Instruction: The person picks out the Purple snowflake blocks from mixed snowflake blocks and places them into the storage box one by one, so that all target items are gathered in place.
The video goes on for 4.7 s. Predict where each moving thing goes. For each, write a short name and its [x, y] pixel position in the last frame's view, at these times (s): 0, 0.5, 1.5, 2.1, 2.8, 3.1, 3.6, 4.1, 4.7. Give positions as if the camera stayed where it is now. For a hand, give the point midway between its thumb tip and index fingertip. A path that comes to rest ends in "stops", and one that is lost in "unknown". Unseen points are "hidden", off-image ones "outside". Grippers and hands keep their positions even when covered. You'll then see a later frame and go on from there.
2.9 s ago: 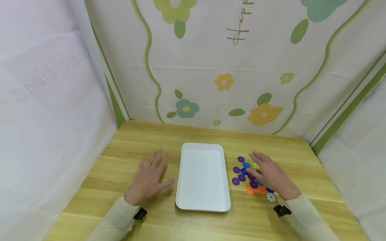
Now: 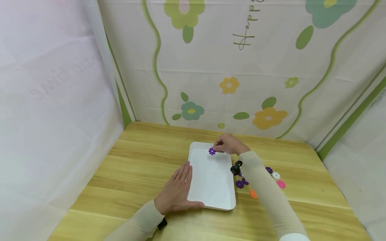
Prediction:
purple snowflake block: [212, 151] [199, 153] stops
purple snowflake block: [241, 173] [241, 173] [241, 173] [241, 173] [241, 172] [242, 173] [239, 164] [216, 160] [201, 161]
right hand: [214, 150] [202, 152] [227, 160] [242, 174] [239, 175] [243, 173] [242, 163] [219, 159] [204, 161]

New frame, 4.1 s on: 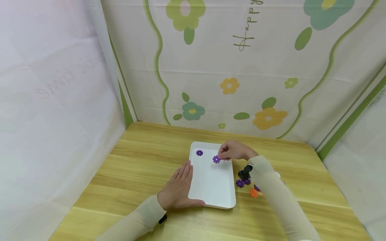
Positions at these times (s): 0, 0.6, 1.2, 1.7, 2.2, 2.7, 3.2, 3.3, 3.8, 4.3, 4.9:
purple snowflake block: [216, 159] [201, 160] stops
purple snowflake block: [240, 183] [240, 183] [240, 183] [240, 183] [240, 183] [240, 183] [240, 182] [240, 183] [243, 179] [231, 166] [204, 167]
right hand: [219, 158] [204, 160] [203, 160] [220, 161] [240, 178] [240, 186] [238, 186] [239, 186] [244, 178] [234, 165] [206, 166]

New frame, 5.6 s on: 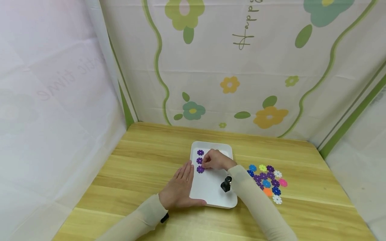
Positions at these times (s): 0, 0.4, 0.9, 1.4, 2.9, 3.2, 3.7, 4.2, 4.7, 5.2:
purple snowflake block: [248, 180] [248, 180] [248, 180] [248, 180] [247, 182] [244, 179] [222, 180] [204, 179] [200, 180] [200, 181]
right hand: [202, 168] [207, 166] [232, 166] [248, 178] [248, 182] [246, 179] [225, 179] [206, 178] [203, 179] [210, 177]

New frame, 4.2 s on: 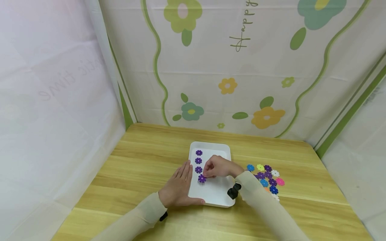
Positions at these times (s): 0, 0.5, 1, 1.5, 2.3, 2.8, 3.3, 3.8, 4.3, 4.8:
purple snowflake block: [268, 168] [268, 168] [268, 168] [268, 168] [268, 168] [267, 168] [268, 168] [261, 165] [233, 164] [208, 181]
right hand: [204, 177] [201, 178] [208, 176] [241, 169] [271, 167] [268, 170] [270, 168] [264, 165] [236, 163] [209, 178]

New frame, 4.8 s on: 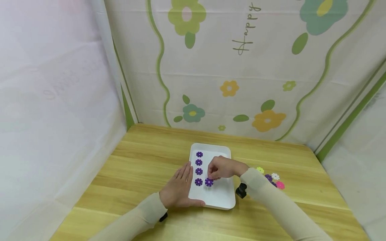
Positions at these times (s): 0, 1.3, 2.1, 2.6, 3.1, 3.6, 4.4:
purple snowflake block: [209, 182] [199, 194] stops
purple snowflake block: [273, 185] [273, 185] [273, 185] [273, 185] [272, 184] [271, 178] [230, 155]
right hand: [210, 180] [218, 180] [274, 184] [274, 187] [273, 187] [272, 178] [232, 155]

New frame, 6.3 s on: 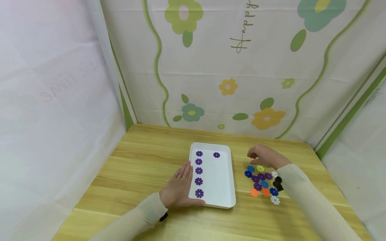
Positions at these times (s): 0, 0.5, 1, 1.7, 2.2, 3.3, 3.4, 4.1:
purple snowflake block: [268, 176] [268, 176] [268, 175] [261, 169] [235, 160] [217, 162] stops
right hand: [249, 163] [266, 177] [267, 178] [263, 169] [238, 159] [217, 161] [217, 161] [238, 163]

